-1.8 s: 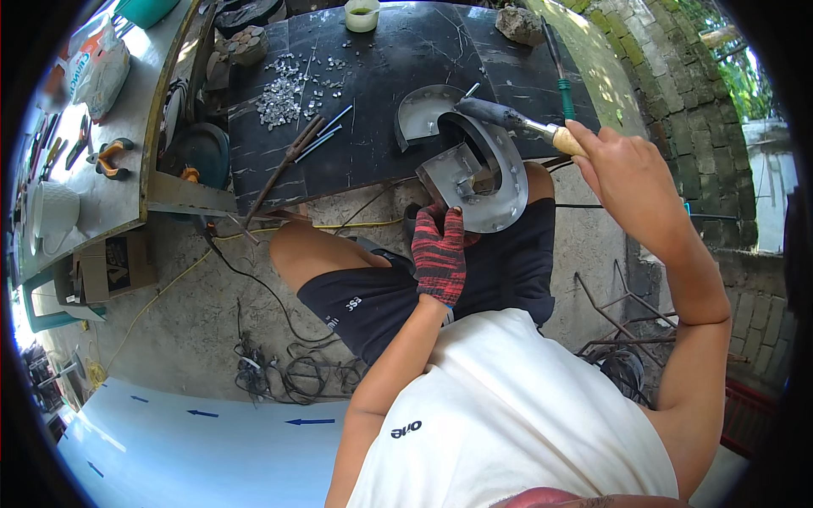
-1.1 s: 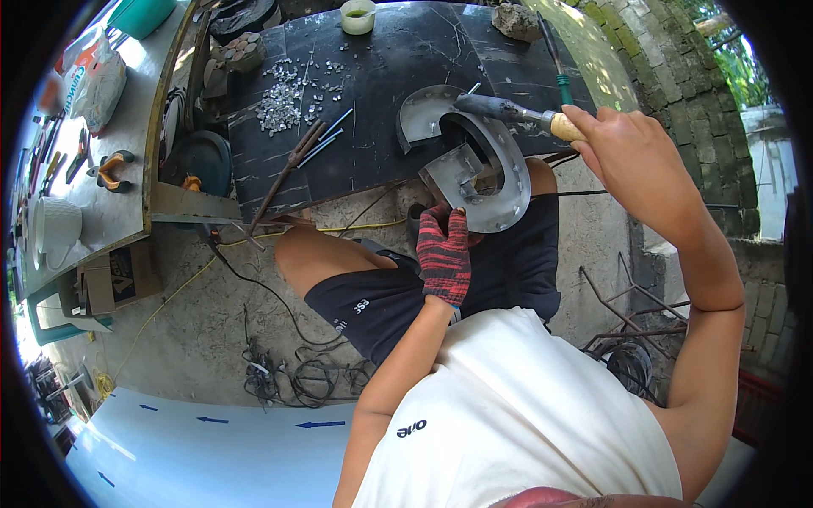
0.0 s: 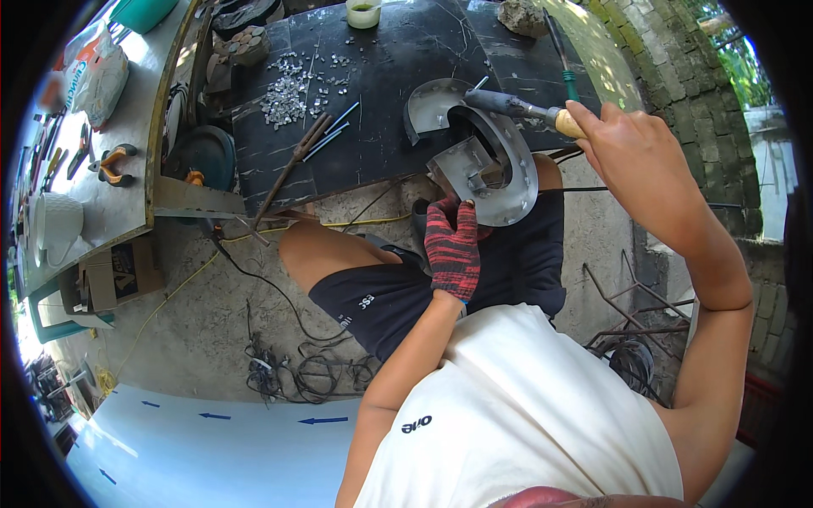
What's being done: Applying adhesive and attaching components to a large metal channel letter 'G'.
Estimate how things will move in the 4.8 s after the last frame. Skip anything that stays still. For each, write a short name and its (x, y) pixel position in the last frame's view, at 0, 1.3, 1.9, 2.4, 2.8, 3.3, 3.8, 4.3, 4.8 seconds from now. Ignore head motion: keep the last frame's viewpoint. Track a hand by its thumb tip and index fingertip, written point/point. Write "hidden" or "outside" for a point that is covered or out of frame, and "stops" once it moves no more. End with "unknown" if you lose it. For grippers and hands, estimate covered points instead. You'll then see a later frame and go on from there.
metal channel letter G: (498, 147) (449, 160) (435, 160) (431, 161) (436, 156) (440, 158) (440, 152) (435, 162) (439, 156)
soldering iron with wooden handle: (536, 112) (540, 50) (538, 52) (537, 52) (545, 54) stops
left hand: (467, 203)/(463, 201) (374, 205)/(360, 195) (362, 206)/(354, 203) (350, 209)/(337, 206) (355, 207)/(345, 200) (362, 207)/(353, 200) (367, 209)/(358, 203) (375, 217)/(371, 201) (358, 243)/(358, 215)
right hand: (598, 140)/(581, 103) (539, 87)/(550, 83) (529, 82)/(542, 81) (524, 89)/(545, 76) (475, 98)/(486, 70) (455, 106)/(457, 75) (515, 64)/(516, 49) (362, 78)/(358, 70) (349, 92)/(349, 86)

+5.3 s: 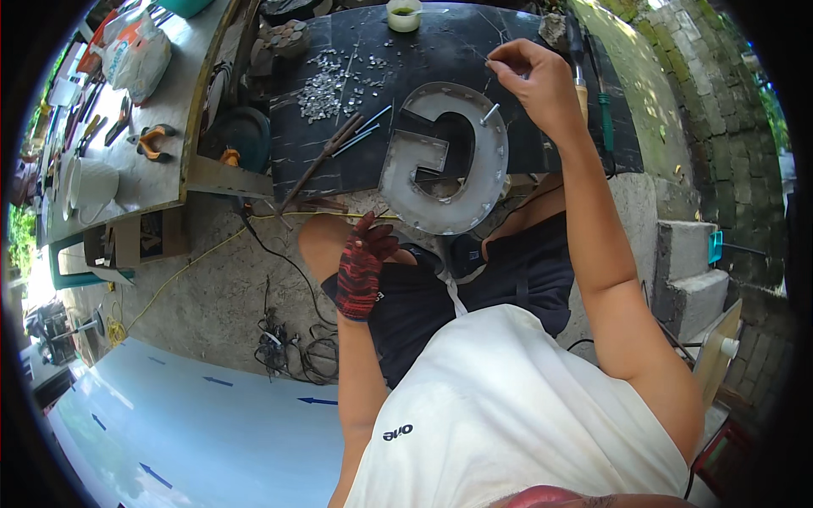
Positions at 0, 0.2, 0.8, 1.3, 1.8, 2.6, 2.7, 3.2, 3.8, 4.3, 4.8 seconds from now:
small solder piece: (488, 63) (510, 118) (485, 123) stops
right hand: (492, 67)/(492, 60) (514, 119)/(515, 112) (489, 125)/(490, 118) (496, 125)/(494, 118) (500, 125)/(498, 121) (493, 125)/(494, 120) (495, 123)/(494, 120) (497, 119)/(497, 119) (491, 124)/(491, 118) stops

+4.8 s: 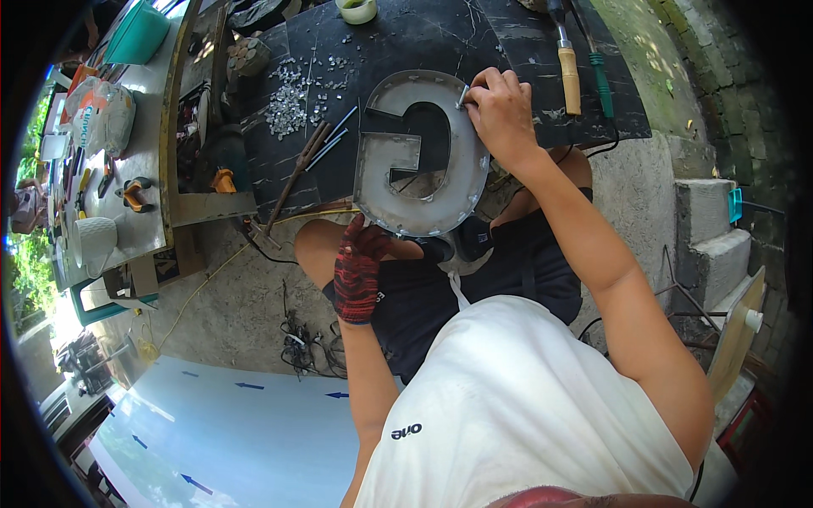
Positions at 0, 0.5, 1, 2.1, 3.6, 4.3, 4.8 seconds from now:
metal channel letter G: (450, 154) (450, 154) (450, 157) (462, 165) stops
soldering iron with wooden handle: (563, 38) (563, 38) (553, 36) (577, 137) (550, 134) (549, 131) (552, 120)
left hand: (346, 250)/(362, 217) (345, 246)/(361, 217) (392, 227)/(384, 204) (404, 226)/(404, 206) stops
right hand: (470, 105)/(469, 100) (509, 83)/(510, 74) (553, 78)/(574, 66) (639, 190)/(626, 146) (609, 176)/(598, 139) (612, 177)/(596, 135) (617, 156)/(597, 114)

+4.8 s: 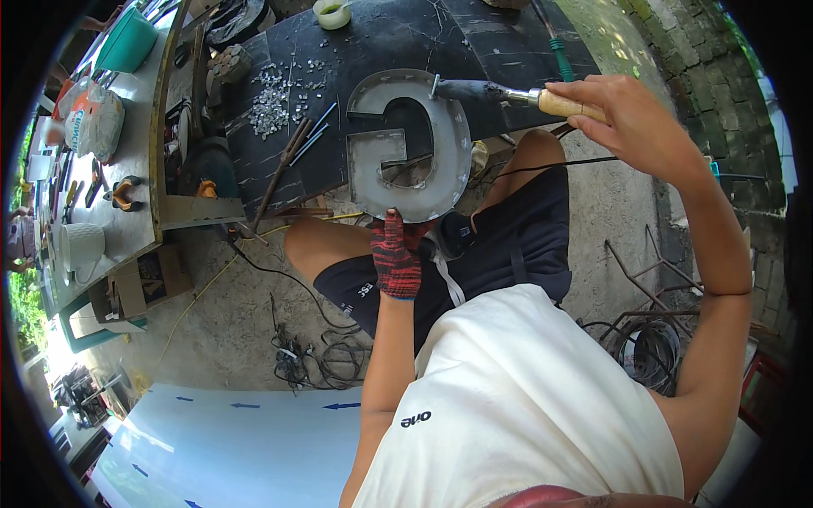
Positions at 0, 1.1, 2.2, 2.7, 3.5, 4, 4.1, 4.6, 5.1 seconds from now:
metal channel letter G: (434, 146) (435, 147) (429, 157) (428, 151) (445, 132) (448, 139) (452, 133) (432, 116) (417, 98)
soldering iron with wooden handle: (517, 95) (516, 94) (554, 33) (519, 24) (531, 37) (529, 30) stops
left hand: (391, 211)/(388, 193) (394, 212)/(391, 193) (373, 230)/(382, 215) (401, 228)/(404, 216) (384, 213)/(398, 197) (425, 226)/(399, 205) (434, 216)/(424, 199) (481, 185)/(478, 174) (503, 168)/(499, 157)
right hand: (581, 118)/(558, 84) (575, 109)/(558, 83) (565, 77)/(573, 53) (523, 67)/(538, 43) (529, 71)/(543, 47) (526, 83)/(527, 69) (495, 115)/(491, 100) (455, 75)/(444, 71) (406, 49)/(394, 54)

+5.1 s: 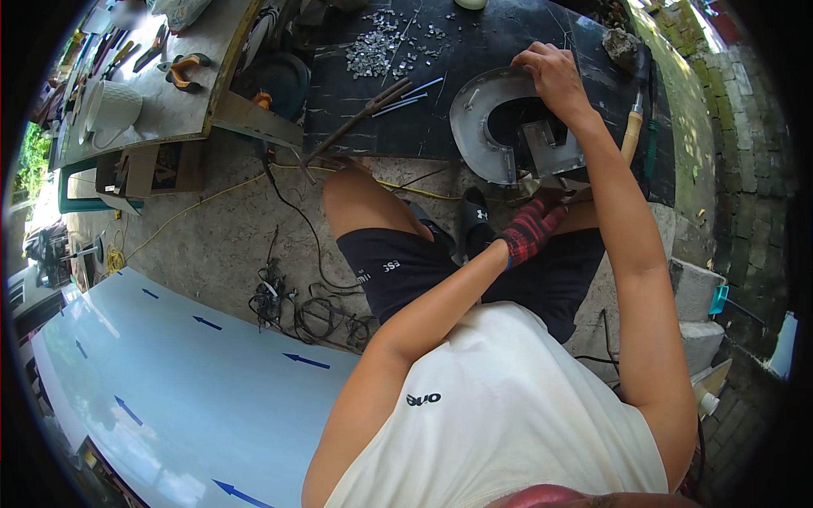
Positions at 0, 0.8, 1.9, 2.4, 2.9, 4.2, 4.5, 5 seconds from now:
small solder piece: hidden hidden (436, 28) (448, 11) (499, 107) (475, 109) hidden hidden
left hand: (562, 210)/(561, 199) (380, 174)/(378, 158) (375, 171)/(374, 156) (376, 171)/(375, 156) (372, 169)/(374, 155) (361, 174)/(362, 160) (358, 174)/(360, 161) (447, 167)/(444, 168)
right hand: (530, 62)/(517, 61) (477, 39)/(470, 34) (440, 27)/(447, 22) (454, 15)/(454, 8) (505, 109)/(505, 100) (479, 112)/(491, 91) (572, 93)/(587, 84) (631, 134)/(646, 137)

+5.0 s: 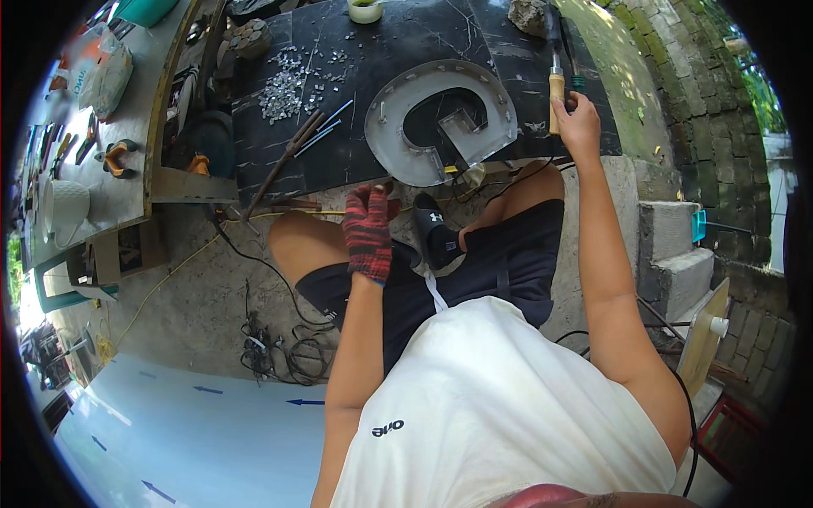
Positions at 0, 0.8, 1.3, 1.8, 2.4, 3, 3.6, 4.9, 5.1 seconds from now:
soldering iron with wooden handle: (555, 65) (591, 100) (494, 176) (471, 176) (468, 177) stops
left hand: (376, 187)/(376, 188) (412, 177)/(411, 177) (415, 177)/(415, 174) (423, 174)/(423, 172) stops
right hand: (553, 96)/(571, 94) (630, 159)/(629, 135) (571, 232)/(553, 191) (545, 230)/(520, 185) (537, 228)/(514, 183) unknown

